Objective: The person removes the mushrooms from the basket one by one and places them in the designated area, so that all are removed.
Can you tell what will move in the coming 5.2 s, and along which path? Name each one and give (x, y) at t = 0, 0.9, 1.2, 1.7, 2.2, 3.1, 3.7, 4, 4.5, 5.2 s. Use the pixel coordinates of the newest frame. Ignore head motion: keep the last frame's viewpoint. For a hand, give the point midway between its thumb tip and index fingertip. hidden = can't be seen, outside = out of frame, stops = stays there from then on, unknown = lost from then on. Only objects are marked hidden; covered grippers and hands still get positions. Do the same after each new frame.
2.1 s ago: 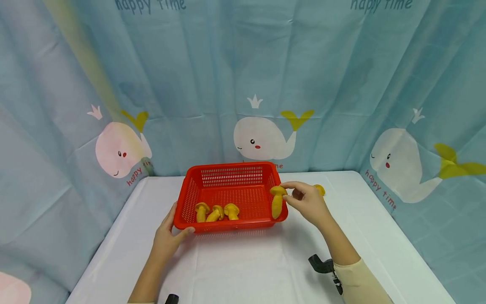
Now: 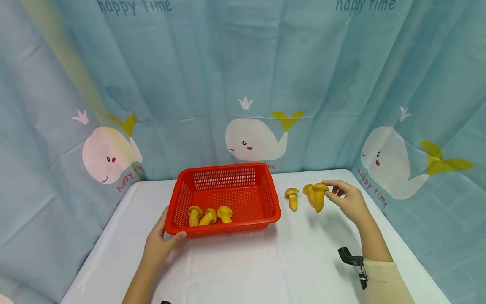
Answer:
yellow mushroom: (320, 196) (329, 194) stops
right hand: (321, 189) (330, 187) (330, 186) (331, 186) (330, 186) (329, 188) (331, 185) (332, 183) (327, 180) (304, 178)

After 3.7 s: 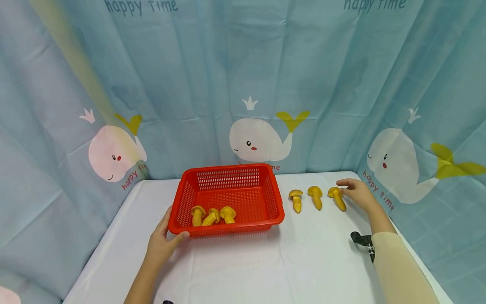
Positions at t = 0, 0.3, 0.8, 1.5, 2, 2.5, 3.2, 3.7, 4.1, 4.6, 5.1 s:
right hand: (336, 188) (337, 185) (332, 183) (308, 180) (288, 178) (260, 177) (232, 179) (218, 184) (215, 191) (218, 201) (221, 207)

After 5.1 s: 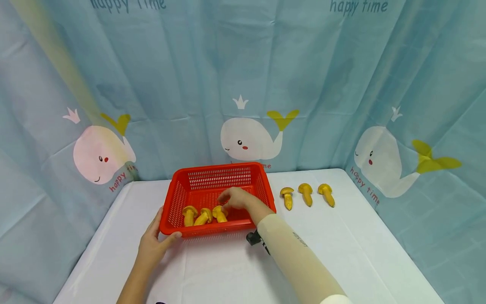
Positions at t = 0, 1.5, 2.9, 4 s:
yellow mushroom: (220, 215) (218, 208) (253, 208) (287, 212)
right hand: (213, 207) (212, 200) (251, 198) (287, 203)

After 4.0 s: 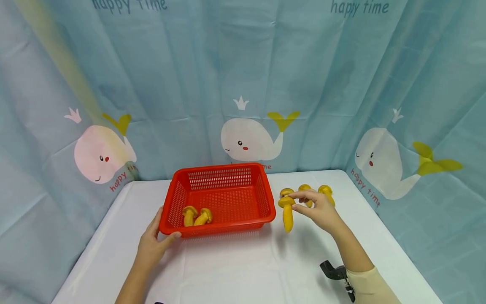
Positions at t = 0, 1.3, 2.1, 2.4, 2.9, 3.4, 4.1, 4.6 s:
yellow mushroom: (287, 213) (331, 204) (337, 215) stops
right hand: (287, 204) (331, 195) (335, 207) (336, 209) (336, 209) (338, 204) (340, 183) (310, 187)

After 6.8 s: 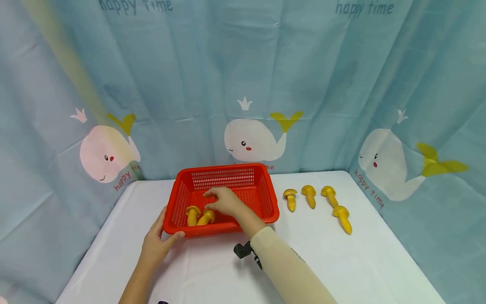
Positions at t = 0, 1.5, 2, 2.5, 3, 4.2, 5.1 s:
yellow mushroom: (207, 218) (206, 216) (205, 211) (203, 206) (203, 203) (244, 210) (278, 216)
right hand: (197, 204) (203, 213) (201, 203) (199, 196) (199, 192) (241, 199) (276, 205)

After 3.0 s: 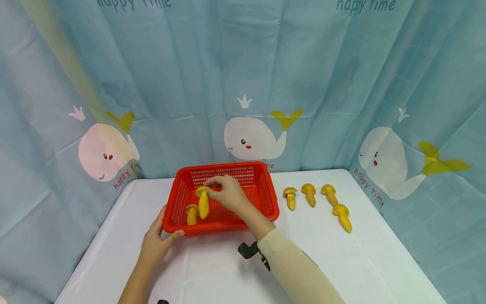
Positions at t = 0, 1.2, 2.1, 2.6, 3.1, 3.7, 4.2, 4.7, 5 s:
yellow mushroom: (203, 202) (243, 210) (278, 215) (288, 214) (298, 209) (310, 208) (317, 210) (319, 214) (321, 216)
right hand: (198, 191) (241, 198) (276, 204) (287, 203) (298, 199) (309, 197) (315, 201) (316, 205) (316, 206)

